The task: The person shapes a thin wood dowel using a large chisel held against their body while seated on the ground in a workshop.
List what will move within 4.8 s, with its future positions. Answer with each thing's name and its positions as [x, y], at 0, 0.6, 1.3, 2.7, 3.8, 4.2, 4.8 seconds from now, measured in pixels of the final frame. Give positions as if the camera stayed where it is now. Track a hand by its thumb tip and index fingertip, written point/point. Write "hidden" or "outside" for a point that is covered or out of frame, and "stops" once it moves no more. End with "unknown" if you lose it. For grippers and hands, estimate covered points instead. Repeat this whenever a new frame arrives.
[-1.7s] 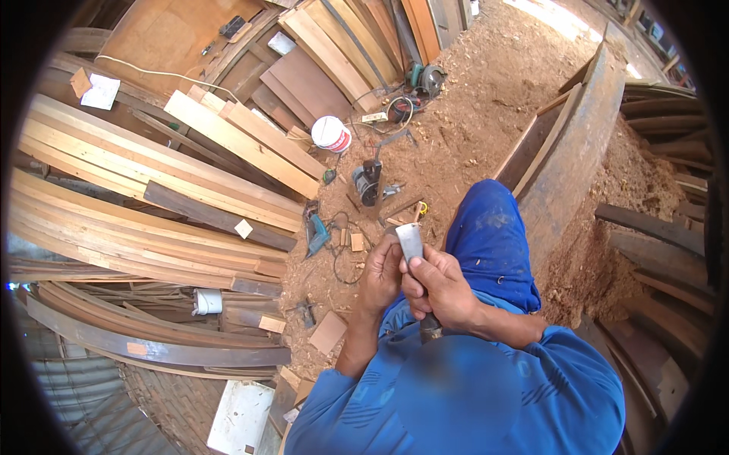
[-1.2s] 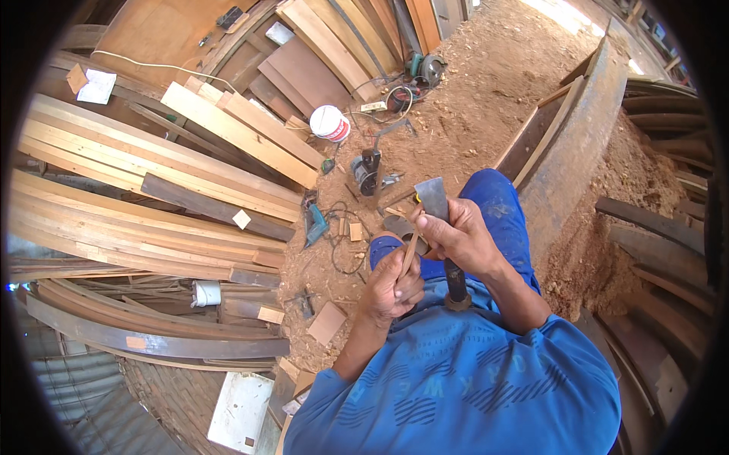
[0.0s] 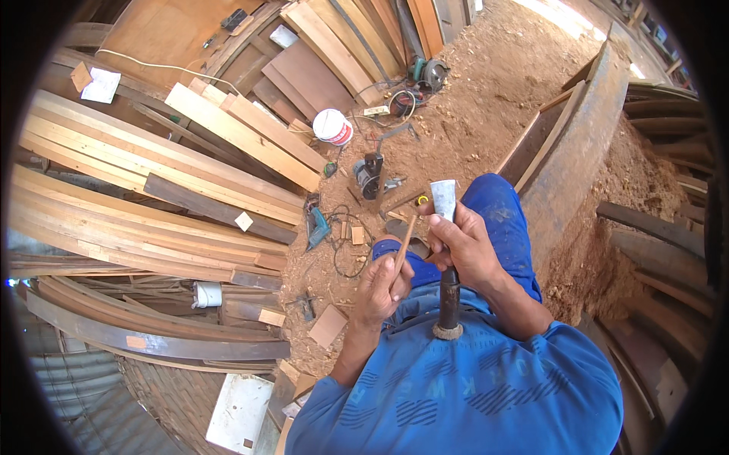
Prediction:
large chisel with dark handle: [448, 259] [432, 280] [439, 283] [429, 294] [451, 247] [424, 296] [427, 299]
thin wooden dowel: [404, 247] [396, 223] [398, 246] hidden [409, 233] hidden hidden
left hand: [384, 257]/[407, 273] [393, 239]/[406, 242] [398, 260]/[407, 259] [403, 251]/[401, 247] [411, 247]/[420, 245] [400, 241]/[410, 236] [396, 240]/[412, 239]
right hand: [436, 215]/[427, 219] [428, 227]/[415, 229] [438, 228]/[430, 234] [415, 253]/[410, 261] [453, 198]/[442, 199] [410, 247]/[401, 253] [411, 257]/[406, 265]

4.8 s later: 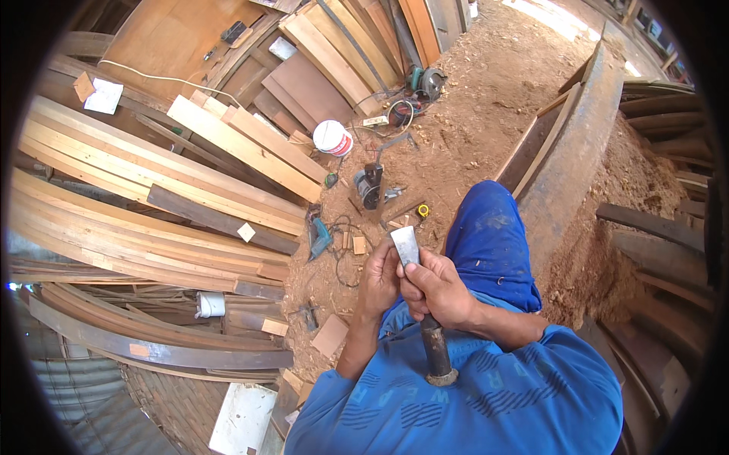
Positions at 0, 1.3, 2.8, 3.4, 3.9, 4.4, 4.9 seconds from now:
large chisel with dark handle: [425, 305] [452, 247] [422, 306] [449, 270] [420, 306] [453, 255] [445, 254]
thin wooden dowel: hidden [419, 260] [403, 225] [390, 230] [395, 222] [409, 250] [408, 229]
left hand: [394, 247]/[411, 246] [418, 259]/[430, 268] [391, 238]/[404, 238] [374, 238]/[399, 251] [378, 231]/[397, 241] [404, 259]/[412, 261] [396, 241]/[413, 256]
right hand: [408, 264]/[403, 272] [429, 223]/[428, 226] [403, 266]/[398, 274] [449, 221]/[441, 226] [399, 266]/[396, 273] [434, 225]/[434, 226] [440, 207]/[429, 211]

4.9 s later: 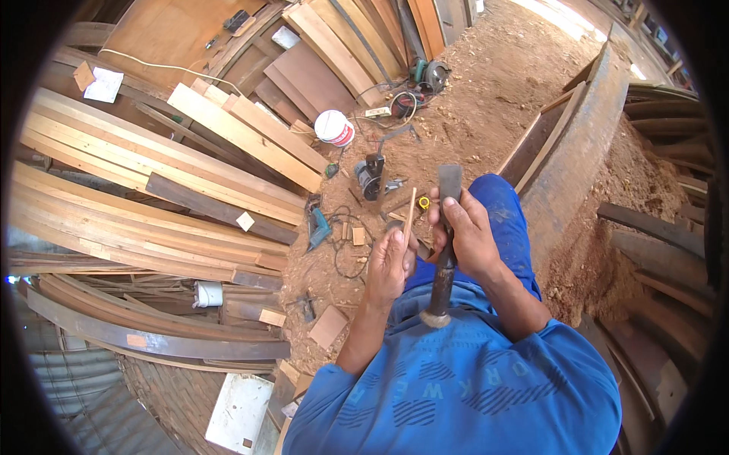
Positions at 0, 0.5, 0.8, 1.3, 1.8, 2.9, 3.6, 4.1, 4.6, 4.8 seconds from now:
large chisel with dark handle: [447, 247] [421, 301] [453, 266] [403, 280] [387, 307] [415, 240] [366, 232] [341, 239] [335, 226] [323, 227]
thin wooden dowel: [409, 221] [396, 212] [391, 240] [340, 214] [317, 231] [262, 242] [254, 301] [333, 377] [362, 400] [359, 394]
left hand: [397, 233]/[414, 248] [385, 228]/[400, 235] [391, 261]/[404, 273] [355, 223]/[376, 227] [348, 242]/[364, 246] [292, 259]/[299, 253] [289, 307]/[296, 304] [356, 369]/[364, 374] [376, 386]/[383, 397] [375, 382]/[380, 391]
right hand: [442, 199]/[431, 203] [401, 253]/[395, 264] [456, 221]/[447, 228] [384, 231]/[375, 237] [364, 269]/[361, 277] [409, 236]/[408, 236] [358, 236]/[360, 223] [338, 242]/[337, 233] [335, 225]/[329, 221] [324, 232]/[316, 229]

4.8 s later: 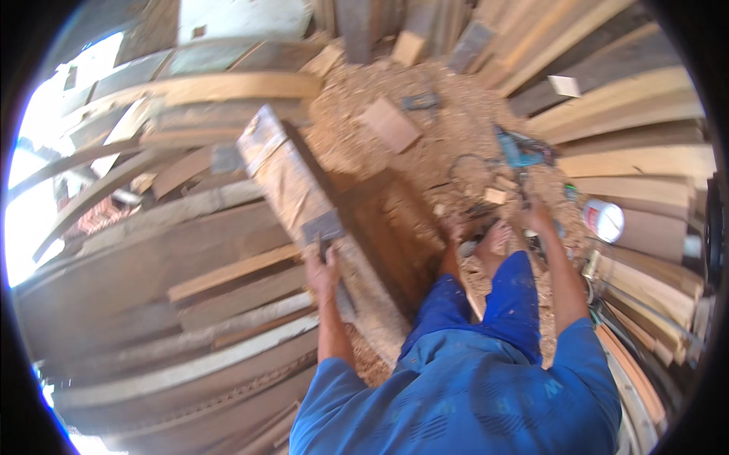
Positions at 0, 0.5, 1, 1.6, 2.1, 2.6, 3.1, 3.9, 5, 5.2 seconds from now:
large chisel with dark handle: [529, 209] [515, 199] [477, 184] [415, 161] [453, 206] [447, 201] [462, 288] [385, 336] [364, 408] [359, 415]
thin wooden dowel: [318, 248] [316, 257] [316, 260] [293, 287] [307, 266] [320, 246] [301, 215] [283, 215] stops
thin wooden dowel: hidden hidden [416, 150] [416, 150] [419, 165] [427, 198] [430, 313] hidden [355, 398] [352, 411]
left hand: [332, 249]/[319, 250] [333, 251]/[323, 256] [331, 257]/[326, 259] [316, 282]/[295, 282] [333, 264]/[320, 262] [336, 247]/[322, 254] [307, 222]/[304, 221] [375, 323]/[390, 315] [353, 348]/[368, 351] [353, 362]/[366, 361]
right hand: [524, 211]/[528, 193] [511, 201]/[519, 187] [468, 189]/[469, 191] [420, 168]/[413, 160] [445, 209]/[449, 209] [437, 207]/[438, 204] [448, 291]/[452, 284] [379, 345]/[389, 332] [363, 395]/[356, 391] [352, 403]/[347, 401]

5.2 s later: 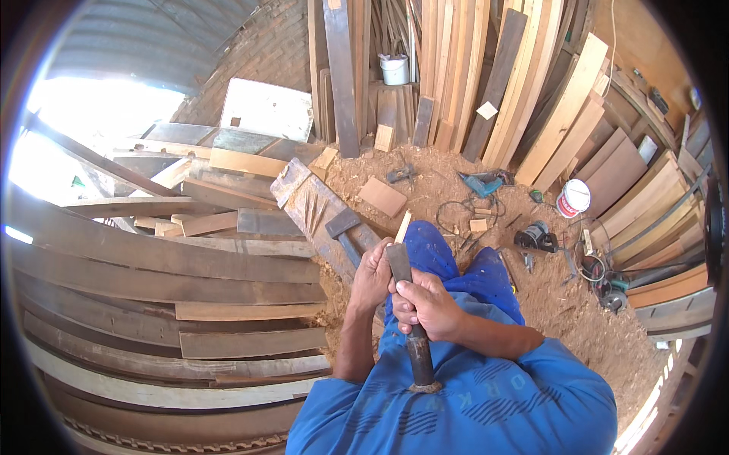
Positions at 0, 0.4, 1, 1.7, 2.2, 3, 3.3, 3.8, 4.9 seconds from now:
large chisel with dark handle: [413, 318] [422, 316] [412, 305] [422, 296] [420, 317] [453, 263] [445, 271] [423, 317] [431, 313]
thin wooden dowel: [401, 232] [409, 243] [397, 224] [391, 229] [402, 241] [428, 271] [412, 246] [411, 234] [417, 245]
left hand: [390, 247]/[403, 251] [399, 260]/[412, 265] [385, 241]/[398, 253] [387, 240]/[402, 241] [397, 257]/[411, 261] [422, 276]/[438, 280] [407, 256]/[424, 261] [402, 252]/[410, 258] [411, 270]/[416, 265]
right hand: [400, 284]/[393, 289] [413, 287]/[405, 294] [407, 266]/[401, 273] [418, 254]/[406, 259] [410, 284]/[403, 295] [434, 248]/[434, 246] [445, 235]/[436, 233] [412, 282]/[405, 291] [423, 279]/[414, 289]

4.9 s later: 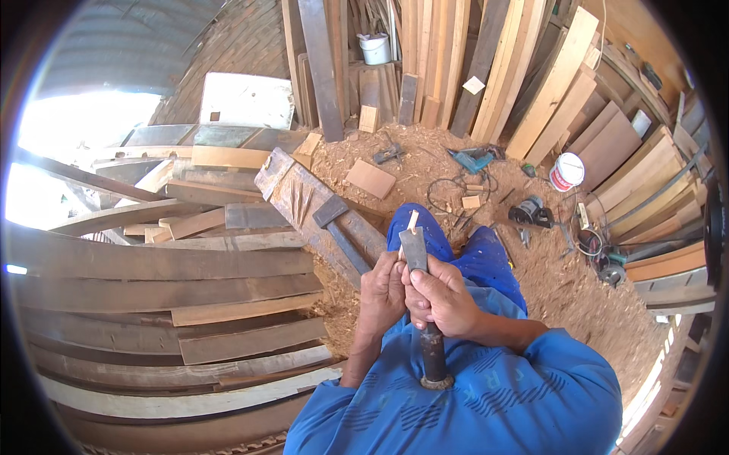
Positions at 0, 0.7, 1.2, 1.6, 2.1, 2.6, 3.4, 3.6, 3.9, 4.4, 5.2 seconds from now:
large chisel with dark handle: [426, 308] [416, 304] [431, 288] [445, 299] [414, 306] [461, 294] [466, 290] [427, 292] [444, 296] [450, 246] [427, 308]
thin wooden dowel: [408, 234] [391, 218] [387, 241] [416, 276] [394, 214] [432, 279] [410, 267] [403, 214] [410, 227] [422, 251] [410, 224]
left hand: [402, 261]/[408, 256] [382, 236]/[398, 252] [388, 258]/[401, 263] [404, 277]/[412, 280] [381, 230]/[396, 239] [412, 280]/[417, 293] [402, 276]/[414, 289] [389, 233]/[407, 241] [413, 268]/[415, 281] [418, 262]/[425, 269] [398, 245]/[410, 258]
right hand: [415, 272]/[407, 283] [401, 267]/[396, 277] [430, 244]/[420, 254] [440, 264]/[431, 276] [400, 267]/[394, 276] [456, 258]/[448, 269] [465, 252]/[457, 262] [419, 250]/[412, 260] [442, 261]/[435, 275] [431, 227]/[430, 224] [415, 271]/[407, 283]

